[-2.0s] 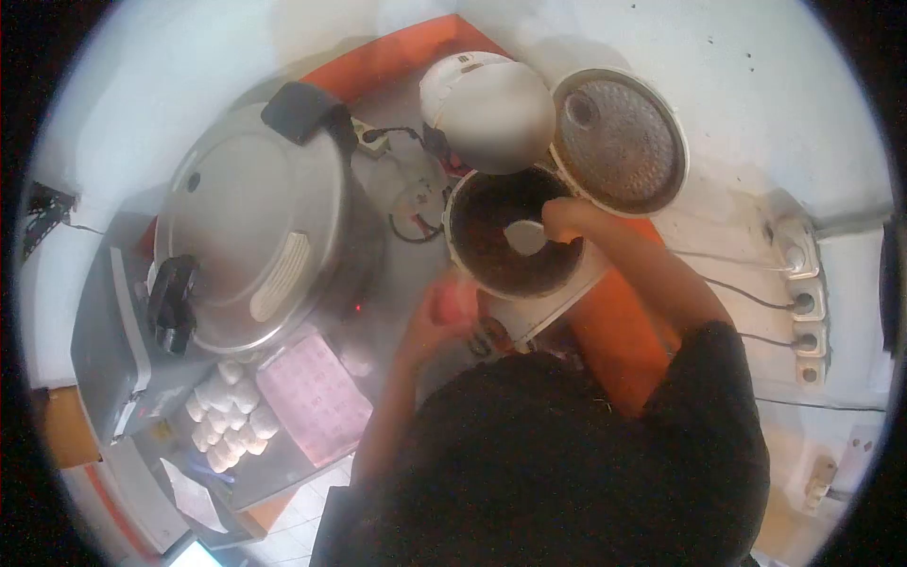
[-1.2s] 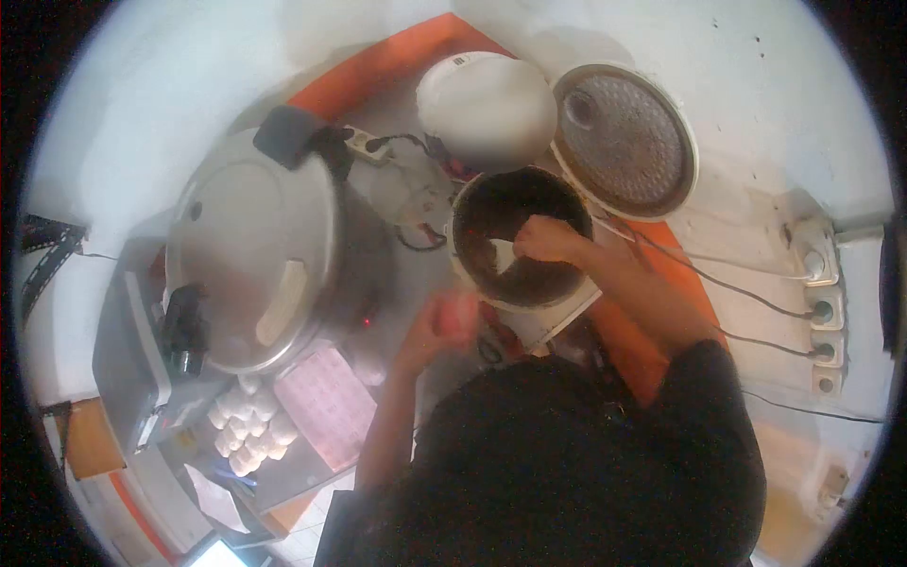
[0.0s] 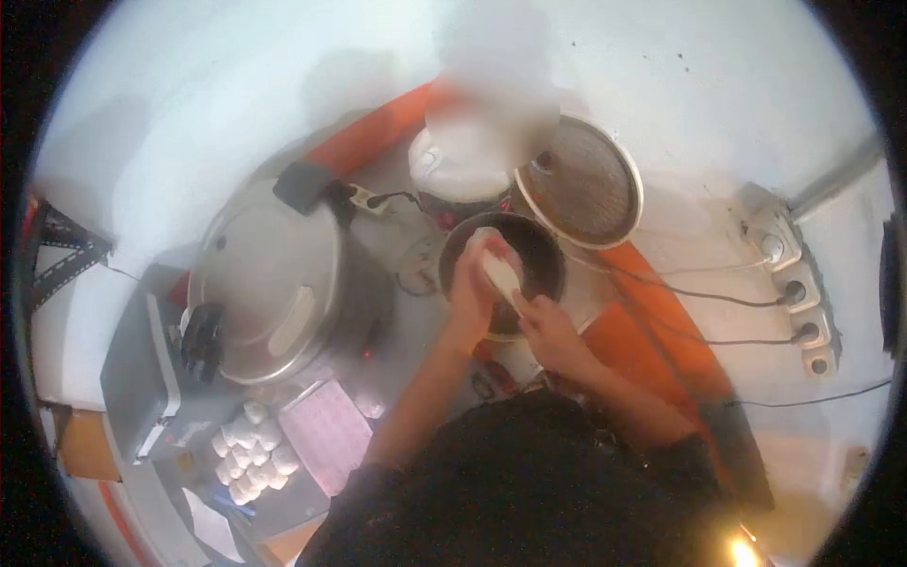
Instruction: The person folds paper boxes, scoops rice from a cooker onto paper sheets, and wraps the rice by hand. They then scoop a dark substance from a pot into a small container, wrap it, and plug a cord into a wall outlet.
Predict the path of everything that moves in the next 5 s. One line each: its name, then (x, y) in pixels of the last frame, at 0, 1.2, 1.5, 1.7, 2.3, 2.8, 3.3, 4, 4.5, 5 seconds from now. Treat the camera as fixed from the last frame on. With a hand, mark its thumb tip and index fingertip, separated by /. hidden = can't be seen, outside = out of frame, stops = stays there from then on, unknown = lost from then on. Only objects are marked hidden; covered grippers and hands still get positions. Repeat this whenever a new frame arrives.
white rice paddle: (505, 281) (496, 278) (484, 280) (485, 273) (519, 261) (506, 289) (490, 255) (474, 287) (497, 312) (507, 311)
small red cup: (493, 258) (421, 302) (420, 306) (420, 307) (483, 255) (495, 262) (410, 269) (410, 334) (414, 342) (419, 341)
left hand: (476, 251)/(496, 241) (395, 292)/(418, 279) (396, 290)/(422, 281) (397, 291)/(424, 283) (482, 250)/(469, 237) (468, 247)/(492, 241) (384, 264)/(405, 244) (380, 330)/(403, 310) (384, 335)/(412, 319) (388, 335)/(413, 318)
right hand: (525, 323)/(516, 297) (513, 281)/(519, 282) (497, 277)/(505, 286) (497, 273)/(506, 283) (533, 298)/(530, 279) (523, 337)/(518, 310) (517, 271)/(515, 266) (500, 284)/(500, 284) (522, 302)/(523, 301) (532, 299)/(534, 300)

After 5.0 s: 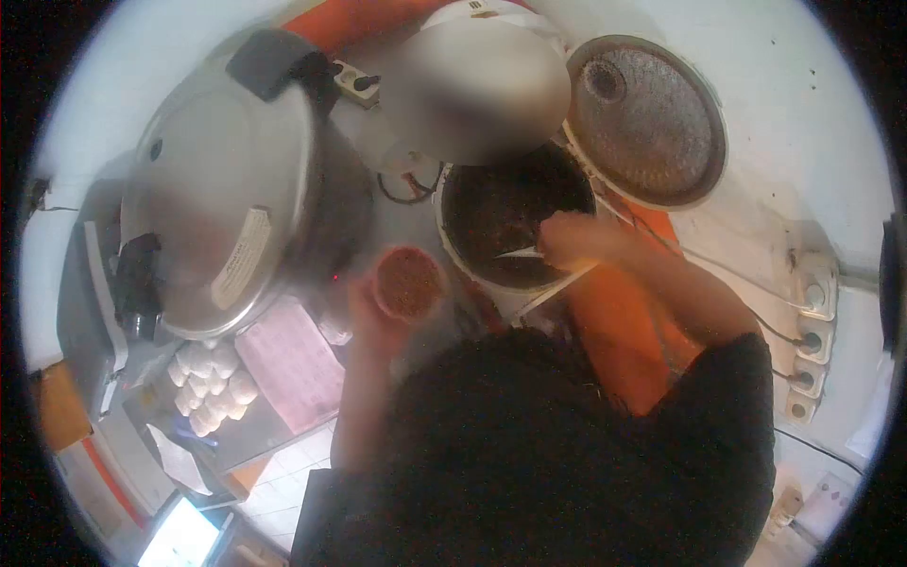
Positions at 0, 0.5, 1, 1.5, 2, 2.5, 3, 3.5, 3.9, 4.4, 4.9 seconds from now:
white rice paddle: (522, 254) (531, 196) (523, 241) (497, 227) (484, 218) (507, 215) (489, 205) (489, 208) (503, 225) (486, 218) (504, 203)
left hand: (368, 272)/(403, 249) (370, 263)/(409, 246) (374, 261)/(410, 245) (384, 253)/(415, 242) (386, 249)/(420, 241) (387, 254)/(418, 240) (381, 251)/(412, 240) (390, 252)/(422, 240) (382, 249)/(417, 238) (384, 247)/(418, 238) (389, 252)/(419, 242)
right hand: (556, 247)/(557, 248) (567, 189)/(564, 189) (550, 228)/(547, 217) (525, 228)/(530, 223) (507, 212)/(512, 214) (538, 210)/(545, 210) (511, 207)/(517, 208) (513, 210)/(519, 212) (528, 226)/(534, 222) (505, 213)/(514, 217) (521, 206)/(530, 205)

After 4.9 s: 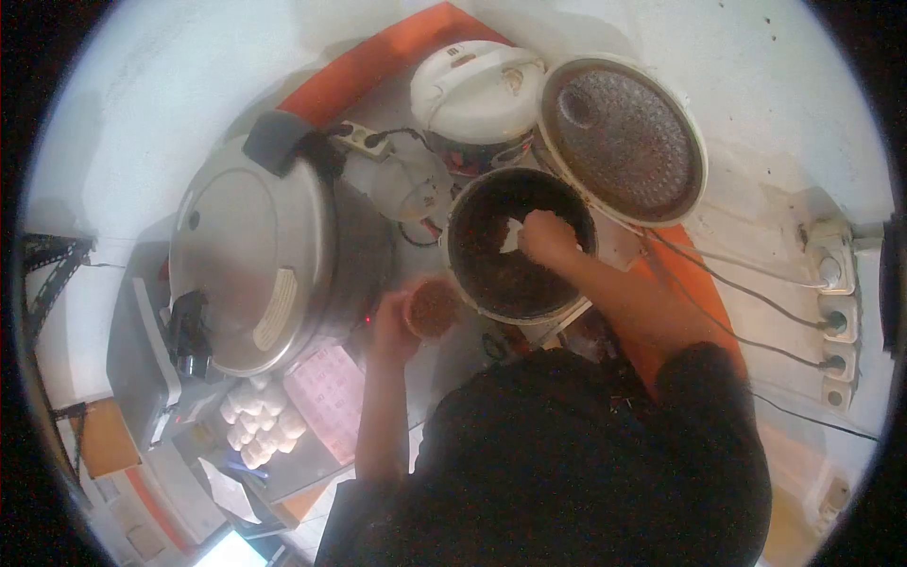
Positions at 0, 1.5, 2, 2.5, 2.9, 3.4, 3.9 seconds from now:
white rice paddle: (513, 235) (502, 270) (569, 272) (611, 254) (428, 331) (405, 322) (405, 322)
small red cup: (432, 308) (484, 262) (469, 243) (397, 340) (350, 421) (327, 416) (326, 424)
left hand: (406, 294)/(433, 283) (461, 239)/(492, 234) (430, 236)/(458, 214) (370, 345)/(385, 320) (332, 426)/(337, 408) (346, 435)/(308, 420) (332, 429)/(313, 413)
right hand: (525, 237)/(536, 234) (531, 334)/(521, 298) (588, 331)/(584, 299) (588, 317)/(591, 298) (460, 366)/(439, 346) (371, 396)/(360, 383) (325, 423)/(315, 409)

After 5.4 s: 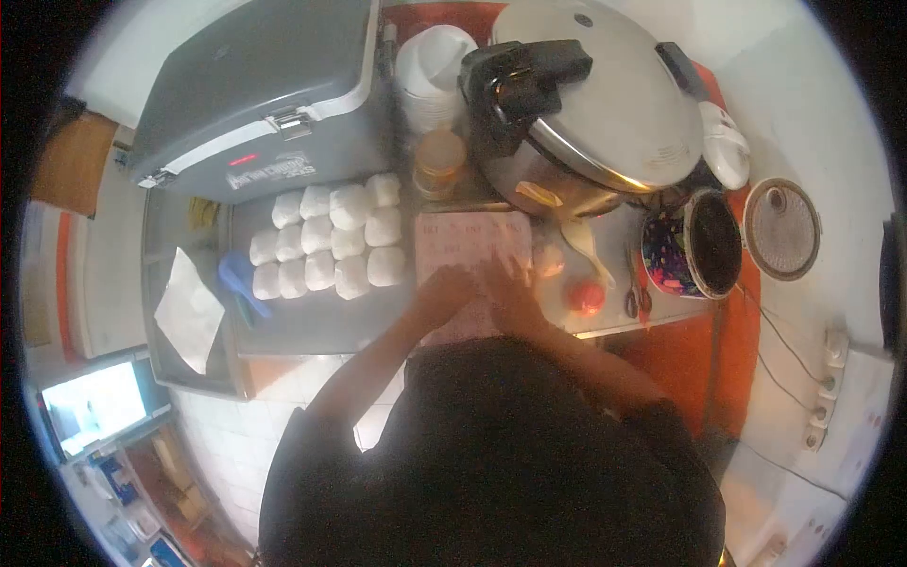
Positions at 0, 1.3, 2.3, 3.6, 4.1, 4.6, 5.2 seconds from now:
pink printed wrapping sheet: (473, 275) (477, 274) (474, 280) (486, 272) (546, 294) (553, 286) (545, 292)
left hand: (466, 296)/(468, 290) (479, 288)/(475, 275) (450, 289)/(459, 268) (469, 293)/(469, 270) (510, 295)/(513, 273) (530, 310)/(526, 288) (529, 366)/(523, 362)
right hand: (494, 301)/(488, 266) (495, 286)/(495, 278) (500, 284)/(500, 274) (474, 284)/(500, 254) (535, 294)/(561, 278) (542, 291)/(552, 266) (610, 278)/(612, 262)

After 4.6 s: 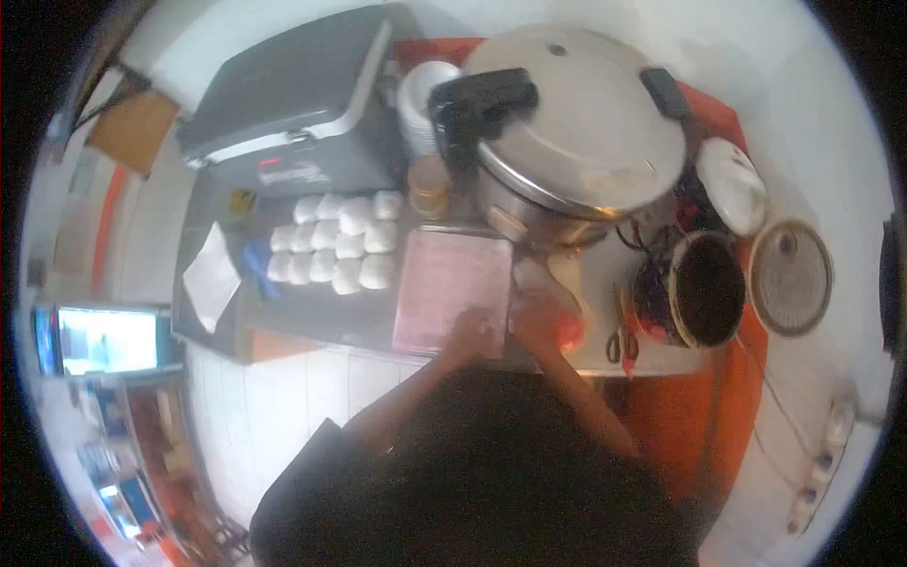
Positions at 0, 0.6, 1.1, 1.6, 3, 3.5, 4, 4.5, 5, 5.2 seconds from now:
dark inner cooker pot: (707, 289) (707, 289) (707, 289) (707, 289) (450, 326) (267, 323) (223, 321) (252, 320) (226, 304) (174, 251)
left hand: (493, 332)/(494, 310) (488, 387)/(486, 383) (437, 409)/(434, 411) (632, 274)/(631, 258) (352, 318)/(343, 294) (239, 348)/(242, 341) (190, 364)/(197, 358) (214, 332)/(218, 332) (200, 320)/(205, 319) (152, 269)/(157, 266)
right hand: (515, 318)/(529, 295) (578, 311)/(585, 296) (560, 299)/(559, 292) (732, 347)/(733, 349) (556, 302)/(563, 333) (304, 293)/(311, 307) (265, 287)/(269, 297) (303, 302)/(314, 298) (251, 289)/(261, 290) (198, 230)/(207, 235)

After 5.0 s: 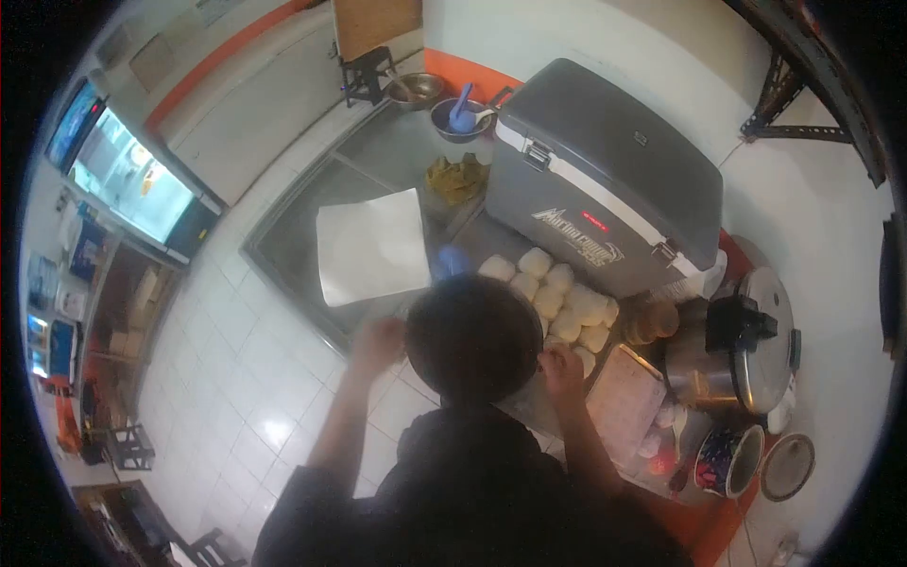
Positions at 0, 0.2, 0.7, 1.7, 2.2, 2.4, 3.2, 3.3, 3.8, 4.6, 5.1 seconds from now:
dark inner cooker pot: (473, 339) (443, 225) (445, 156) (448, 155) (448, 155) (448, 155) hidden hidden hidden hidden hidden
left hand: (403, 327)/(402, 325) (370, 209)/(374, 209) (407, 136)/(408, 137) (265, 165)/(262, 141) (481, 296)/(498, 289) (512, 333)/(524, 325) (641, 441)/(647, 421) (640, 435)/(648, 416) (666, 441)/(664, 430) (669, 450)/(666, 441) (668, 457)/(670, 444)
right hand: (540, 352)/(542, 356) (518, 240)/(518, 253) (473, 177)/(471, 178) (600, 305)/(588, 304) (554, 368)/(559, 363) (599, 397)/(600, 394) (782, 510)/(784, 511) (782, 519)/(784, 521) outside stops

